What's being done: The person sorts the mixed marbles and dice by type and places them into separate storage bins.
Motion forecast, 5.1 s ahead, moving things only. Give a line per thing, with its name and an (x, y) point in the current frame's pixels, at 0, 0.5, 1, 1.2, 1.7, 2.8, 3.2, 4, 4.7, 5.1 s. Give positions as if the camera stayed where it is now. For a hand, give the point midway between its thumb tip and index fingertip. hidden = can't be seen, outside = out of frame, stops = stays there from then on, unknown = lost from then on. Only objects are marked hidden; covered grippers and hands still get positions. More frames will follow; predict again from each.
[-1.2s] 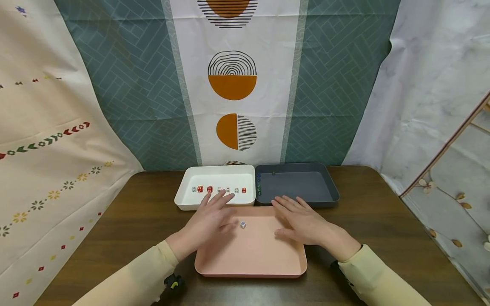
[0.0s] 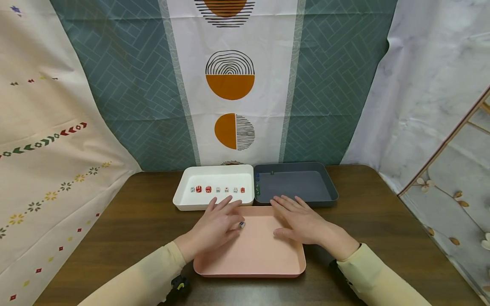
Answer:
small white die: (242, 224) (241, 225) (239, 227) (239, 227) (238, 227) (230, 216) (223, 210) (210, 201) (201, 196) (197, 196)
left hand: (239, 229) (237, 230) (237, 231) (236, 231) (235, 232) (226, 219) (219, 214) (206, 206) (198, 200) (192, 199)

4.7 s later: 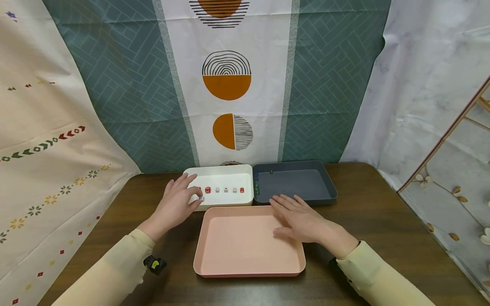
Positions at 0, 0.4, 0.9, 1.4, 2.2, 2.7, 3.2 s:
small white die: (201, 197) (196, 197) (189, 195) (186, 194) stops
left hand: (197, 201) (191, 200) (185, 198) (184, 198) (182, 193) stops

